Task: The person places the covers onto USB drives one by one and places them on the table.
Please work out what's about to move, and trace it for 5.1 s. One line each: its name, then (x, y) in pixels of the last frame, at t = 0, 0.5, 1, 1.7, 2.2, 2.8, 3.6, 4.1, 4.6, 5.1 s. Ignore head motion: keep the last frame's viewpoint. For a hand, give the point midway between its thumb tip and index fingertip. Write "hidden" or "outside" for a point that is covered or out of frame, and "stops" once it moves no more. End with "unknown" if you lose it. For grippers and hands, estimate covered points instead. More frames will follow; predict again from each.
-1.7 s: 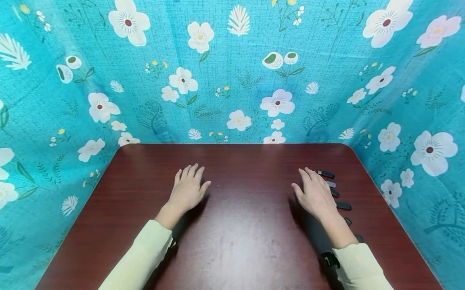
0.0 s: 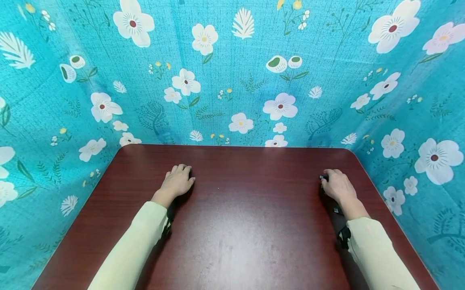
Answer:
black USB drive: (325, 177) (325, 178) (325, 177) (307, 176) (293, 180) (271, 187) (255, 192) (252, 194) stops
black USB cap: hidden (189, 173) (188, 174) (198, 174) (205, 178) (217, 182) (237, 192) (240, 193) stops
left hand: (196, 172) (194, 173) (193, 176) (204, 176) (210, 179) (223, 183) (242, 193) (245, 194) stops
right hand: (329, 176) (329, 177) (330, 178) (311, 177) (295, 178) (274, 187) (257, 193) (253, 194) stops

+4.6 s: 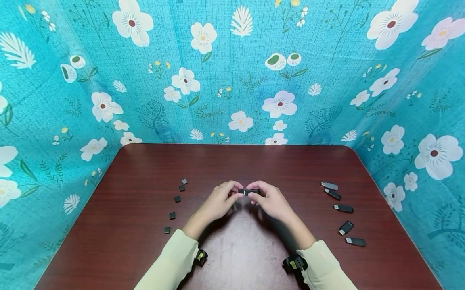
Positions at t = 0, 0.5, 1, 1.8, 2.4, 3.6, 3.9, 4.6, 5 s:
left hand: (246, 193) (246, 192) (245, 191) (245, 185) (248, 185) (249, 186) (248, 185) (232, 179) (218, 178)
right hand: (251, 193) (251, 192) (248, 189) (257, 184) (260, 186) (260, 187) (260, 186) (274, 180) (285, 179)

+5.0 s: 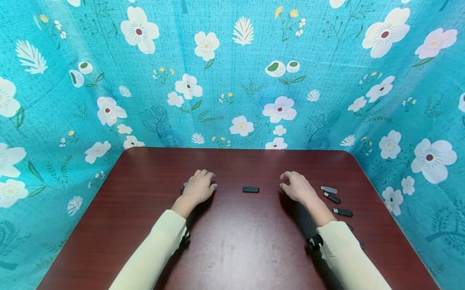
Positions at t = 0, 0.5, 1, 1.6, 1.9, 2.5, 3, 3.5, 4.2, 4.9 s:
gray USB drive: (329, 189) (329, 189) (329, 189) (328, 188) (328, 188) (329, 189) (329, 188) (325, 186) (314, 186) (304, 188)
gray USB cap: (185, 184) (185, 184) (185, 184) (185, 184) (185, 184) (186, 183) (187, 183) (190, 181) (197, 183) (203, 188)
left hand: (219, 181) (209, 182) (198, 182) (190, 183) (190, 184) (191, 185) (191, 184) (194, 182) (203, 184) (208, 190)
right hand: (285, 182) (297, 182) (310, 183) (327, 187) (332, 187) (337, 189) (337, 189) (332, 187) (320, 187) (309, 188)

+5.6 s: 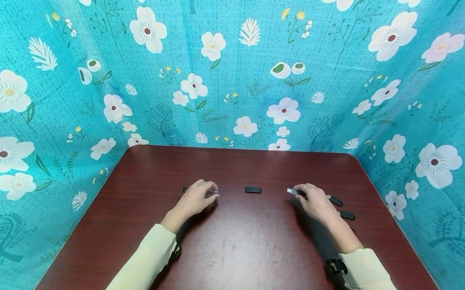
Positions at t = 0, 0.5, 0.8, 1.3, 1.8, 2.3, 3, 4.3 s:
gray USB drive: (295, 193) (285, 194) (278, 197) (270, 201) (263, 202) (261, 203) (257, 204) (255, 205)
gray USB cap: (216, 192) (223, 195) (226, 196) (232, 200) (236, 202) (239, 203) (242, 204) (245, 204)
left hand: (221, 194) (228, 197) (232, 199) (237, 202) (241, 203) (244, 204) (248, 206) (251, 206)
right hand: (300, 193) (289, 195) (283, 198) (274, 203) (268, 204) (265, 204) (262, 204) (259, 206)

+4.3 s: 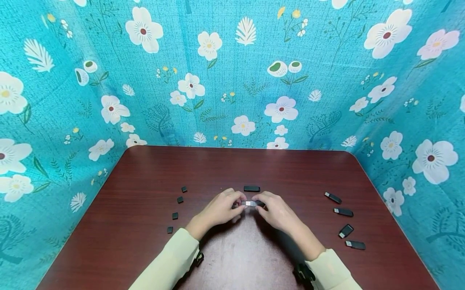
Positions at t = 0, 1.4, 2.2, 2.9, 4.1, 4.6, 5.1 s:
left hand: (249, 205) (252, 201) (255, 200) (252, 200) (214, 190) (203, 189) (194, 190)
right hand: (257, 205) (256, 201) (261, 201) (260, 200) (297, 190) (311, 191) (325, 193)

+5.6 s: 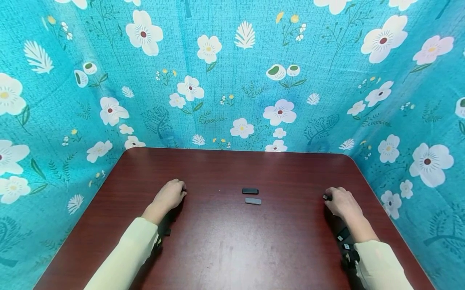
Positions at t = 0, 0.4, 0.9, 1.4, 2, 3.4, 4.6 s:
black USB drive: (328, 197) (328, 198) (327, 197) (318, 195) (309, 198) (289, 202) (266, 206)
black USB cap: (184, 190) (182, 191) (185, 188) (192, 189) (200, 192) (216, 199) (229, 206)
left hand: (189, 193) (187, 193) (189, 190) (197, 190) (206, 193) (221, 200) (235, 208)
right hand: (332, 198) (334, 199) (333, 198) (323, 196) (313, 199) (291, 203) (268, 207)

